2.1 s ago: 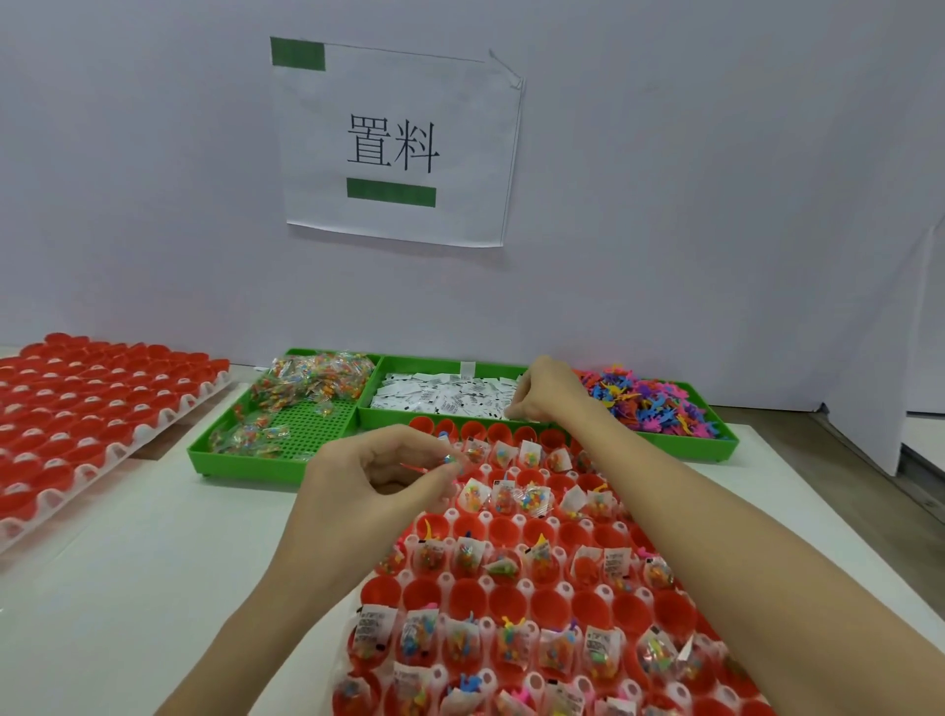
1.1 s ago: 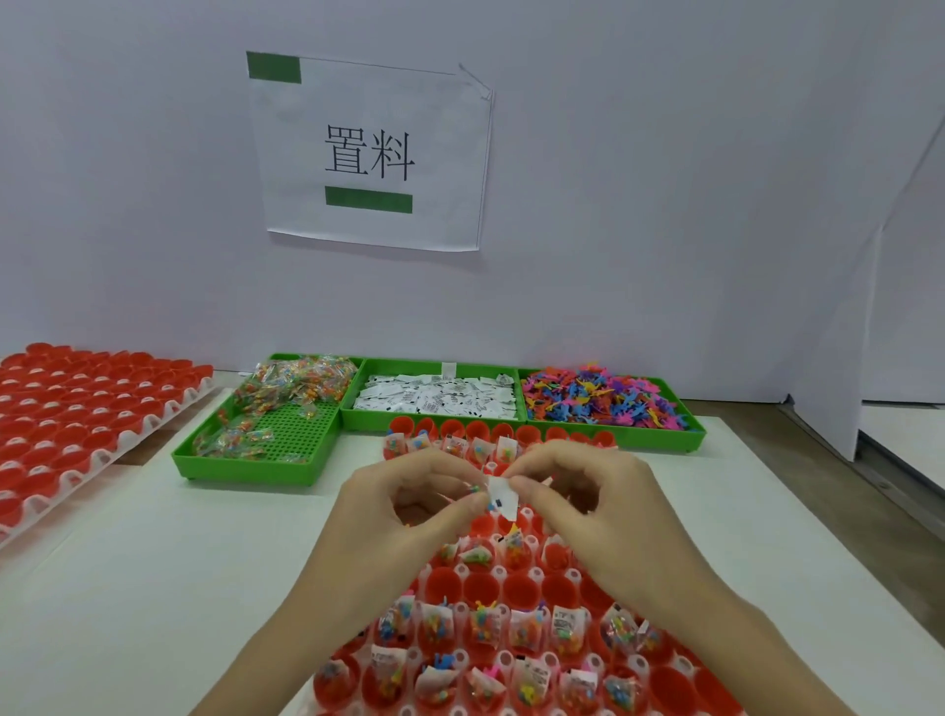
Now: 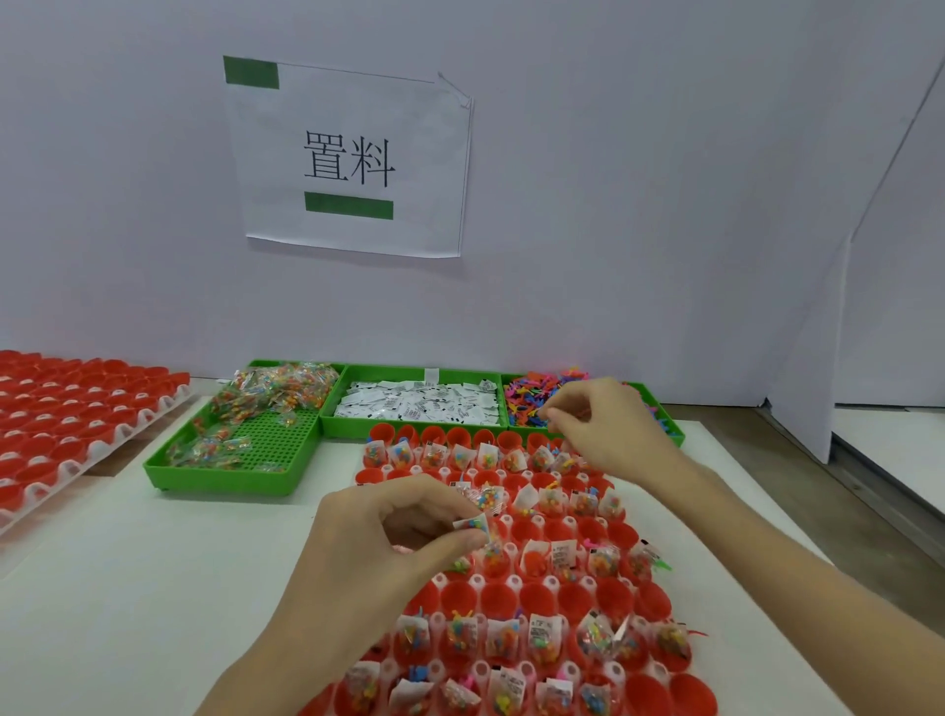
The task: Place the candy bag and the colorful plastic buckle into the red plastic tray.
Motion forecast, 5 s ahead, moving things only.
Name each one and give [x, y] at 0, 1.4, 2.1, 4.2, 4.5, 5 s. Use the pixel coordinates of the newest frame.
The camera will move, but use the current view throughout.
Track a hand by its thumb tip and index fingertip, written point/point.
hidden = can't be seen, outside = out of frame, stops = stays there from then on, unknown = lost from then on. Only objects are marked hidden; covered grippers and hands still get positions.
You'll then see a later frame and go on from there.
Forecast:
small clear candy bag: [478, 531] [461, 518] [514, 558] [643, 680] [648, 686] [650, 687]
white paper slip: [472, 524] [454, 514] [506, 550] hidden hidden hidden
blue plastic buckle: hidden [554, 404] [526, 538] [646, 660] [648, 658] [657, 658]
left hand: [485, 540]/[481, 515] [468, 533]/[464, 511] [506, 562]/[505, 543] [630, 699]/[649, 701] [644, 704]/[656, 706] [676, 713]/[684, 698]
right hand: [547, 409]/[538, 414] [562, 404]/[557, 393] [530, 552]/[526, 548] [658, 704]/[683, 700] [667, 702]/[677, 703] [660, 675]/[676, 697]

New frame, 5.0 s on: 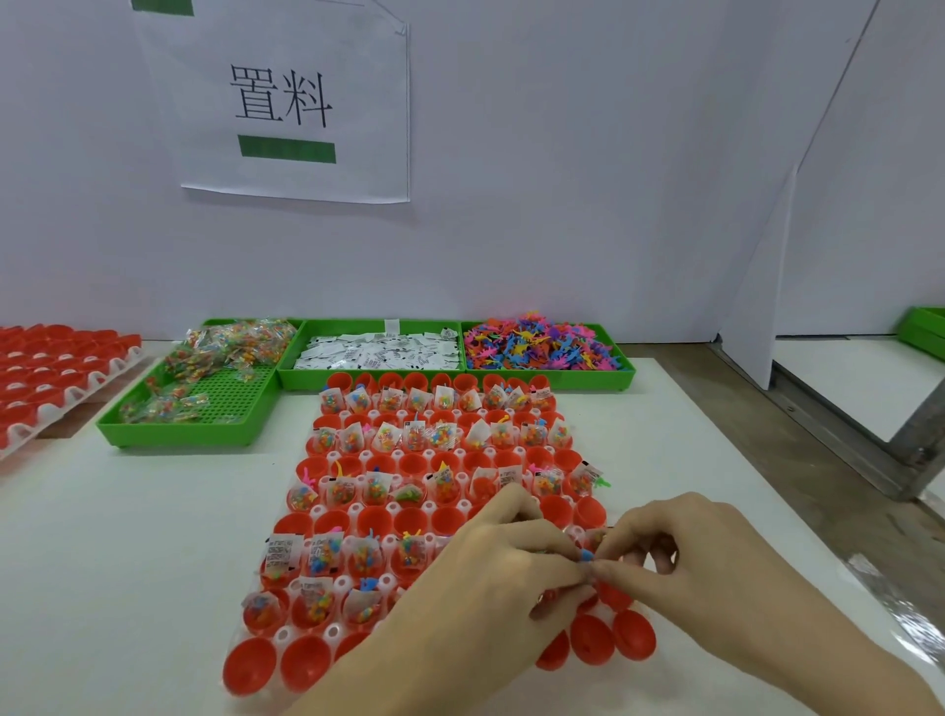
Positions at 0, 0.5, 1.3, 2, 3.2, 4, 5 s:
small clear candy bag: hidden hidden hidden hidden [336, 420] [331, 413] [419, 459]
left hand: [595, 597]/[604, 585] [567, 583]/[569, 566] [412, 397]/[416, 395] [246, 384]/[245, 384] [322, 411]/[350, 401] [322, 407]/[336, 390] [412, 467]/[415, 445]
right hand: [586, 569]/[596, 584] [579, 589]/[597, 597] [513, 414]/[515, 450] [541, 397]/[527, 436] [435, 343]/[438, 348] [438, 360]/[449, 362] [427, 451]/[416, 451]

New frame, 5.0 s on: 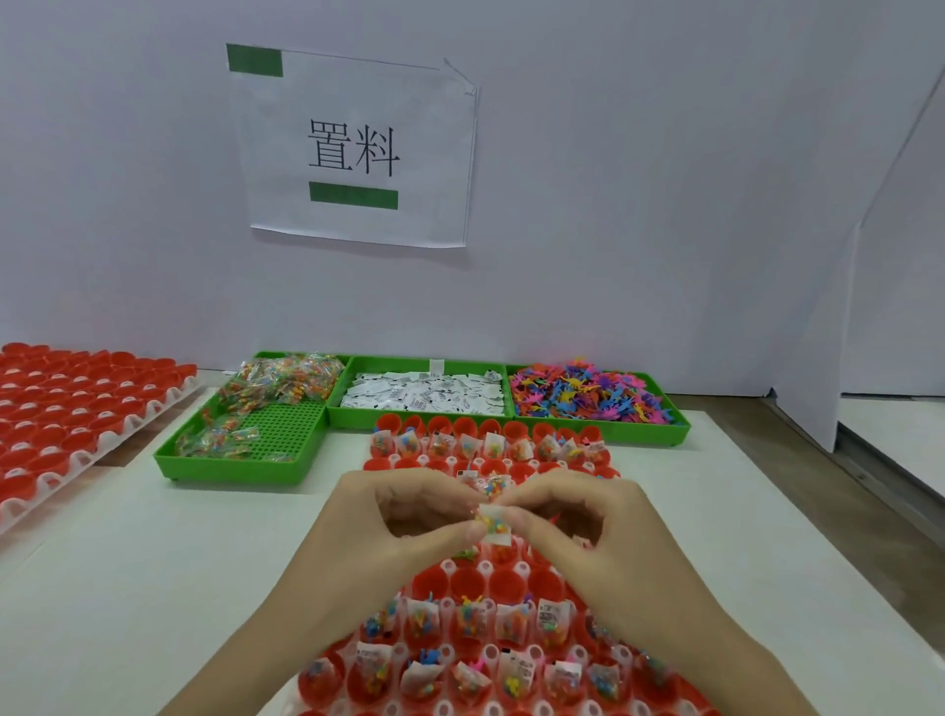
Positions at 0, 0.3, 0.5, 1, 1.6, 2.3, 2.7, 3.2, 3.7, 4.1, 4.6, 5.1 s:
small clear candy bag: [493, 521] [500, 535] [500, 532] [489, 520] [463, 504] [507, 542] [513, 559] [668, 628] [719, 676] [708, 685] [710, 690] hidden
white paper slip: [496, 530] [495, 530] [494, 529] [479, 514] [461, 500] [500, 538] [506, 552] [662, 621] [716, 662] hidden hidden hidden
purple plastic buckle: hidden hidden hidden hidden hidden [510, 520] [513, 542] [668, 605] [723, 656] [708, 670] [707, 667] hidden
left hand: [486, 530]/[488, 506] [501, 544]/[499, 506] [500, 542]/[495, 519] [486, 530]/[474, 519] [469, 511]/[456, 499] [511, 548]/[498, 532] [518, 562]/[514, 527] [681, 644]/[669, 605] [720, 664]/[731, 637] [705, 664]/[720, 649] unknown
right hand: [501, 513]/[489, 512] [512, 525]/[485, 517] [513, 527]/[504, 514] [603, 390]/[592, 393] [600, 404]/[599, 404] [524, 528]/[522, 528] [534, 547]/[528, 550] [691, 633]/[688, 620] [738, 689]/[737, 664] [728, 702]/[715, 676] [710, 690]/[713, 684] [711, 686]/[700, 675]

